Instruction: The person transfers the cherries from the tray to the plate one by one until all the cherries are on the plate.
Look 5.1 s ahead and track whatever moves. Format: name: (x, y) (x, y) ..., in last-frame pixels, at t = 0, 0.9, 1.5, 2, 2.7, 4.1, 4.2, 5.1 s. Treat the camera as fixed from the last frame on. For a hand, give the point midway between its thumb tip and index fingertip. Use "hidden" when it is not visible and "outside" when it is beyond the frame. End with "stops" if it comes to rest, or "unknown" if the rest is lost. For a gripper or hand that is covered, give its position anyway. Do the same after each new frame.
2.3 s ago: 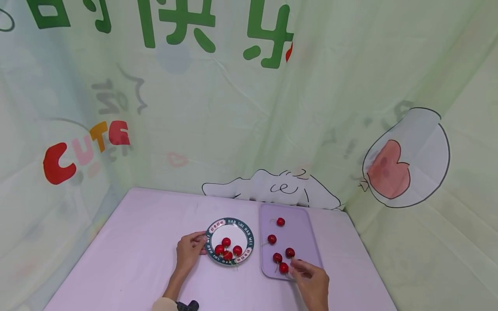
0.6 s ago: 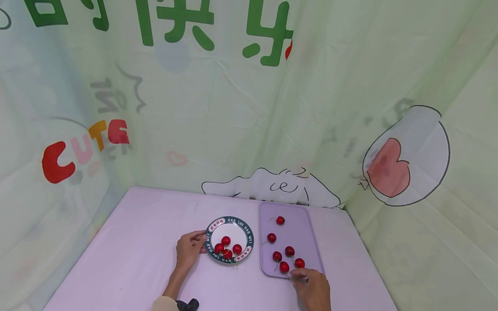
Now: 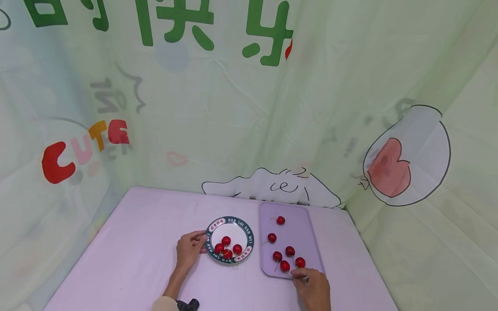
pair of red cherries: (293, 264) (292, 263) (290, 263) (291, 261) (283, 260) (268, 255) (266, 254) (255, 250)
right hand: (304, 277) (306, 262) (309, 256) (314, 254) (309, 253) (292, 249) (290, 249) (280, 245)

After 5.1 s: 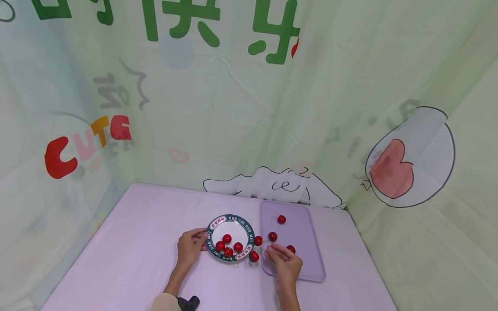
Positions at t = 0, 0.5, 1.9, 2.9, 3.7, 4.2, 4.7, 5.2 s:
pair of red cherries: (256, 249) (248, 247) (241, 248) stops
right hand: (281, 244) (274, 242) (265, 242) (259, 239) (258, 238) (266, 238) (278, 238) (291, 241)

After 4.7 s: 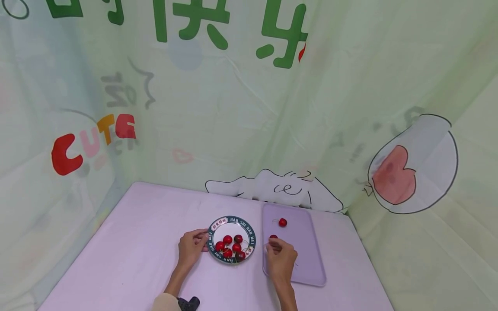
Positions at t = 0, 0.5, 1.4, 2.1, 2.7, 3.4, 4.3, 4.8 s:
red cherry: (291, 254) (291, 254) (291, 254) (291, 254) (291, 254) (290, 257) (291, 270) (296, 266)
right hand: (279, 241) (292, 244) (306, 251) (307, 259) (309, 260) (312, 261) (315, 259) (316, 255)

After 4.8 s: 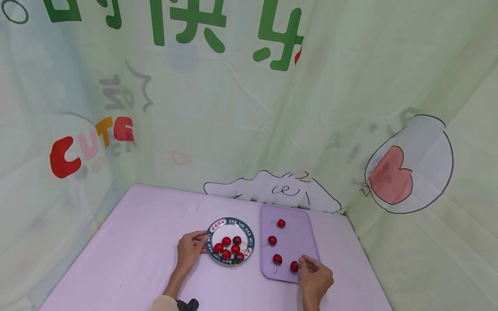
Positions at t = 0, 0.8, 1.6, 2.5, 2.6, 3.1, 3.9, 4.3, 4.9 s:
red cherry: (294, 267) (290, 263) (285, 256) (278, 251) (276, 251) (270, 248) (263, 245) (257, 240) (249, 234)
right hand: (314, 255) (311, 252) (306, 247) (299, 242) (298, 241) (291, 239) (283, 235) (278, 231) (270, 225)

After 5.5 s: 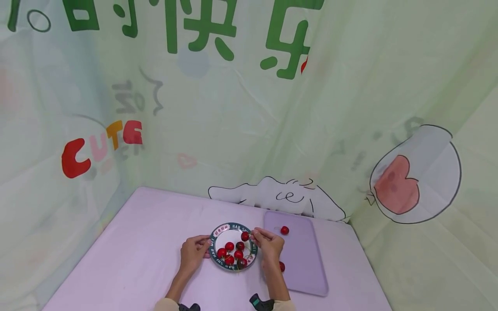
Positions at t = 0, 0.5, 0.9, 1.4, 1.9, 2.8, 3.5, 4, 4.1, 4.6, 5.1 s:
right hand: (267, 228) (262, 229) (259, 229) (257, 231) (257, 233) (269, 234) (285, 237) (292, 241) (293, 243) (297, 249) (299, 256)

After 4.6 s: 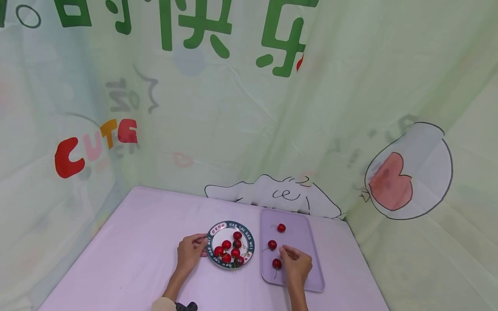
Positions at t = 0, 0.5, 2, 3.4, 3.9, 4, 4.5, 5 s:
red cherry: (276, 263) (276, 263) (272, 262) (269, 259) (270, 257) (271, 256) (268, 252) (265, 250)
right hand: (294, 246) (296, 253) (282, 268) (288, 263) (289, 260) (288, 259) (288, 255) (284, 253)

